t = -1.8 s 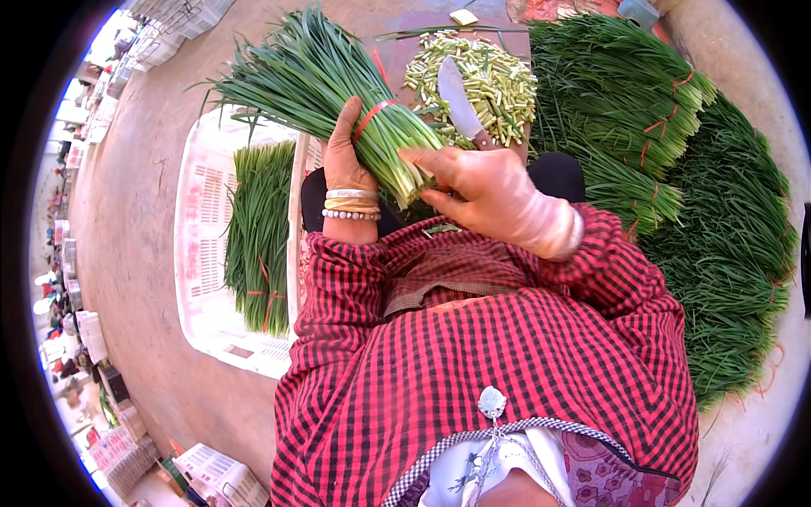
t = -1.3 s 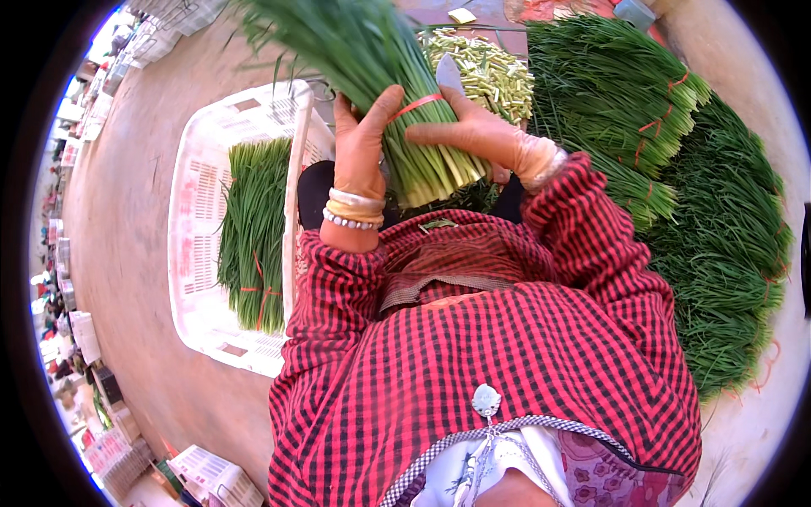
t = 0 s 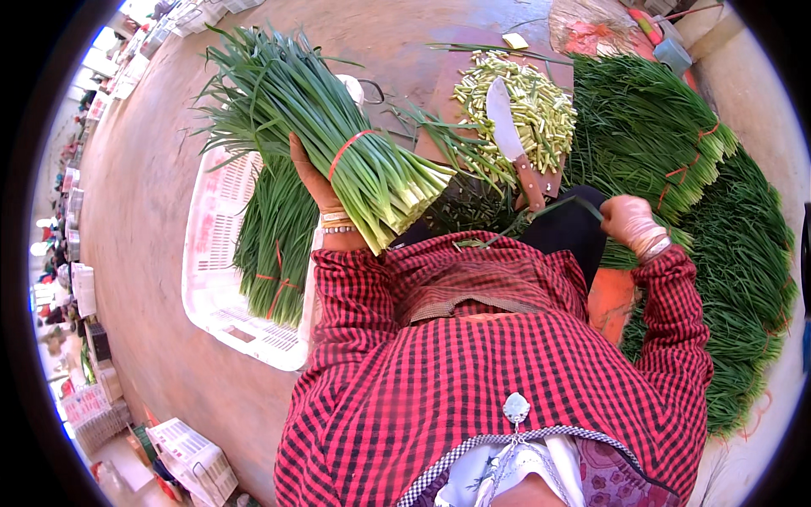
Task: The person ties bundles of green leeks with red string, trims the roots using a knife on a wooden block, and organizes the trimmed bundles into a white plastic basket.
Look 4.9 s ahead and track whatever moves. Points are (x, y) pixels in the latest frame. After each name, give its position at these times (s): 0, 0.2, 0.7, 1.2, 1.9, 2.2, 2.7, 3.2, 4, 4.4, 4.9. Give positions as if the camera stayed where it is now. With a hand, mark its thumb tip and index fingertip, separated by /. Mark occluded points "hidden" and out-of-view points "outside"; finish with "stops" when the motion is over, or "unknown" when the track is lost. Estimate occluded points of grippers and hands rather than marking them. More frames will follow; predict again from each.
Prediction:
leek bundle tied with red string: (323, 127) (339, 125) (357, 127) (437, 91) (445, 128) (465, 131) (422, 140) (389, 129) (317, 129) (169, 202) (257, 237)
left hand: (284, 138)/(321, 109) (307, 130)/(346, 106) (325, 123)/(357, 103) (443, 140)/(443, 123) (434, 123)/(446, 121) (418, 146)/(443, 150) (398, 135)/(449, 136) (400, 126)/(406, 120) (317, 118)/(316, 95) (175, 203)/(155, 180) (260, 262)/(238, 262)
right hand: (602, 222)/(605, 217) (516, 168)/(512, 137) (500, 176)/(498, 187) (446, 95)/(451, 72) (476, 159)/(462, 162) (493, 157)/(475, 163) (469, 166)/(453, 172) (443, 178)/(451, 149) (329, 179)/(345, 120) (387, 151)/(384, 129) (558, 154)/(562, 144)

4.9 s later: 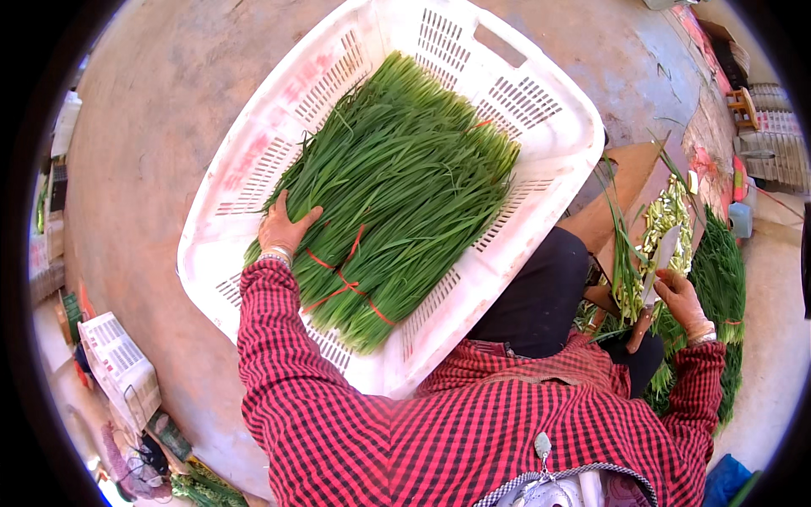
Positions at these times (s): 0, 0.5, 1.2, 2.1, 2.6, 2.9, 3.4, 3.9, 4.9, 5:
leek bundle tied with red string: (323, 177) (325, 186) (337, 185) (334, 136) (404, 186) (323, 170) (353, 151) (363, 151) (348, 153) (356, 150)
left hand: (318, 211)/(282, 193) (304, 207)/(284, 215) (322, 218)/(293, 213) (300, 203)/(293, 191) (354, 253)/(339, 227) (283, 239)/(265, 216) (311, 217)/(298, 197) (323, 217)/(315, 201) (309, 212)/(303, 198) (316, 216)/(310, 200)
right hand: (656, 285)/(657, 274) (652, 201)/(647, 191) (417, 142)/(417, 135) (501, 237)/(494, 233) (578, 261)/(580, 249) (696, 204)/(707, 178) (564, 176)/(545, 143) (493, 162)/(484, 141) (666, 185)/(678, 159) (627, 209)/(632, 189)

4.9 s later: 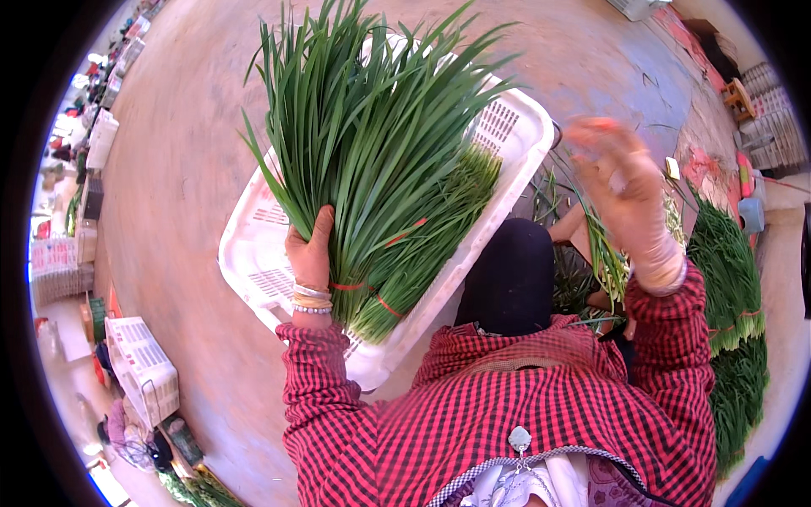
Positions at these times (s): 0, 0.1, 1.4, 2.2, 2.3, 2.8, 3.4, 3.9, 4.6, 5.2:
leek bundle tied with red string: (355, 171) (360, 169) (382, 179) (397, 164) (454, 187) (505, 269) (496, 262) (501, 265) (467, 287) (478, 269)
left hand: (325, 211)/(323, 204) (330, 213)/(327, 205) (349, 224)/(354, 214) (378, 230)/(367, 213) (403, 244)/(385, 219) (446, 289)/(453, 261) (445, 285)/(450, 260) (446, 290)/(453, 270) stops
right hand: (579, 161)/(584, 136) (523, 177)/(518, 160) (456, 162)/(455, 138) (505, 183)/(507, 178) (548, 179)/(543, 170) (670, 215)/(668, 206) (583, 265)/(579, 256) (594, 271)/(593, 263) (431, 232)/(409, 225) (530, 277)/(531, 272)

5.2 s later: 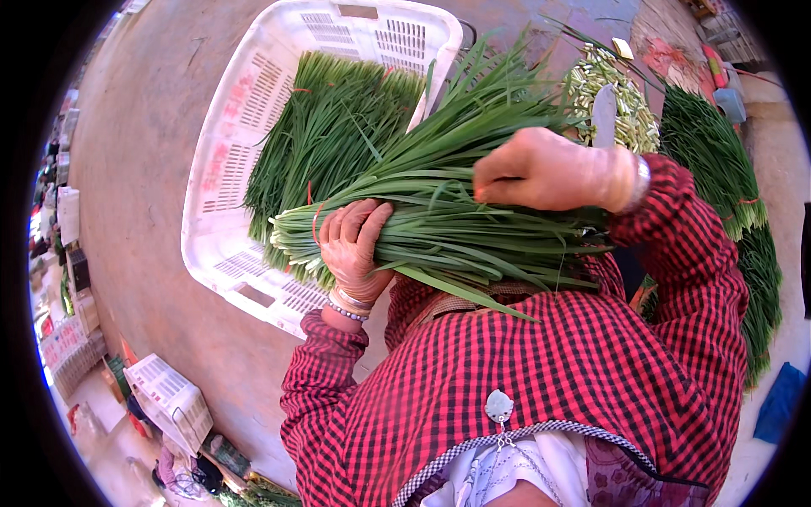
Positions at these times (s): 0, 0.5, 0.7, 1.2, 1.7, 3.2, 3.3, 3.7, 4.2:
leek bundle tied with red string: (424, 203) (451, 186) (456, 183) (448, 182) (256, 116) (301, 165) (297, 152) (324, 104) hidden
left hand: (397, 238)/(388, 205) (400, 234)/(386, 188) (406, 235)/(386, 190) (404, 231)/(384, 187) (243, 139)/(241, 126) (285, 153)/(266, 151) (293, 147)/(273, 142) (335, 132)/(311, 116) (426, 89)/(405, 76)
right hand: (486, 199)/(488, 192) (659, 147)/(662, 141) (654, 146)/(648, 135) (560, 184)/(562, 169) (649, 171)/(646, 149) (621, 313)/(619, 316) (618, 313)/(616, 317) (659, 250)/(650, 263) (662, 265)/(658, 265)

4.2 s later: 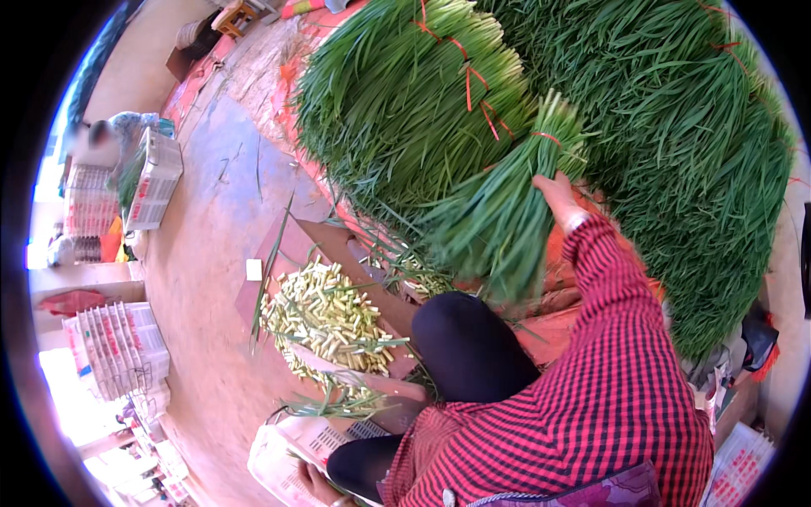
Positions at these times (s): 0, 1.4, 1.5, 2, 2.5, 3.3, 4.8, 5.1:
leek bundle tied with red string: (513, 196) (306, 434) (318, 417) (310, 433) (316, 428) (312, 428) (305, 433) (287, 478)
knife with wooden handle: (355, 379) (354, 310) (356, 321) (351, 342) (340, 330) (314, 327) (326, 330) (296, 372)
left hand: (307, 461)/(301, 457) (341, 372)/(281, 347) (326, 378)/(273, 353) (353, 368)/(301, 347) (349, 362)/(320, 354) (346, 360)/(318, 352) (337, 384)/(300, 368) (323, 483)/(280, 486)
right hand: (537, 178)/(540, 174) (394, 363)/(390, 340) (393, 376)/(390, 355) (388, 380)/(389, 368) (370, 365)/(379, 348) (342, 348)/(343, 332) (358, 343)/(360, 326) (305, 390)/(324, 381)

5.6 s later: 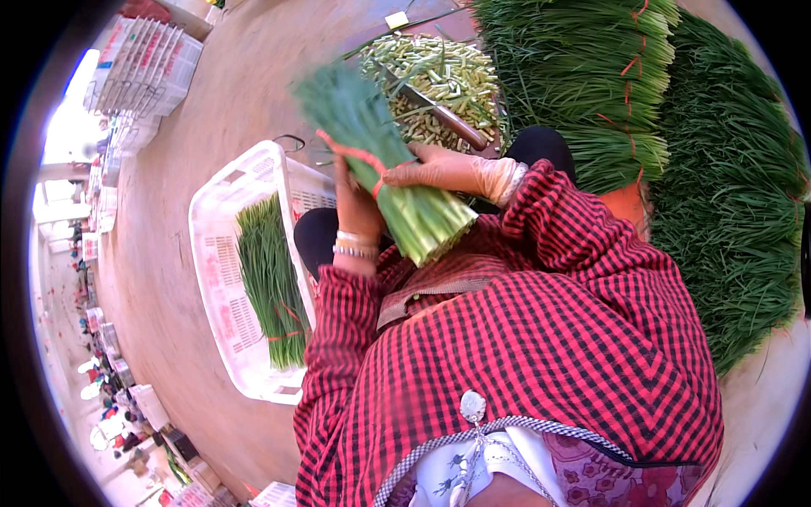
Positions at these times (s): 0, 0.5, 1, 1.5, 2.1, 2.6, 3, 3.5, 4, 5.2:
leek bundle tied with red string: (374, 158) (303, 184) (262, 219) (271, 216) (260, 222) (343, 147) (335, 129) (364, 127) (362, 135) (316, 157)
left hand: (346, 164)/(374, 150) (250, 192)/(276, 149) (223, 238)/(227, 215) (239, 221)/(246, 202) (238, 227)/(238, 208) (306, 168)/(320, 150) (339, 156)/(336, 146) (354, 154)/(355, 141) (352, 154)/(358, 140) (296, 166)/(300, 154)
right hand: (391, 174)/(388, 166) (410, 188)/(410, 178) (525, 144)/(529, 138) (366, 224)/(374, 212) (473, 161)/(464, 109) (391, 68)/(392, 60) (392, 147)/(403, 155) (344, 101)/(344, 89) (343, 107)/(351, 88) (513, 26)/(516, 15)

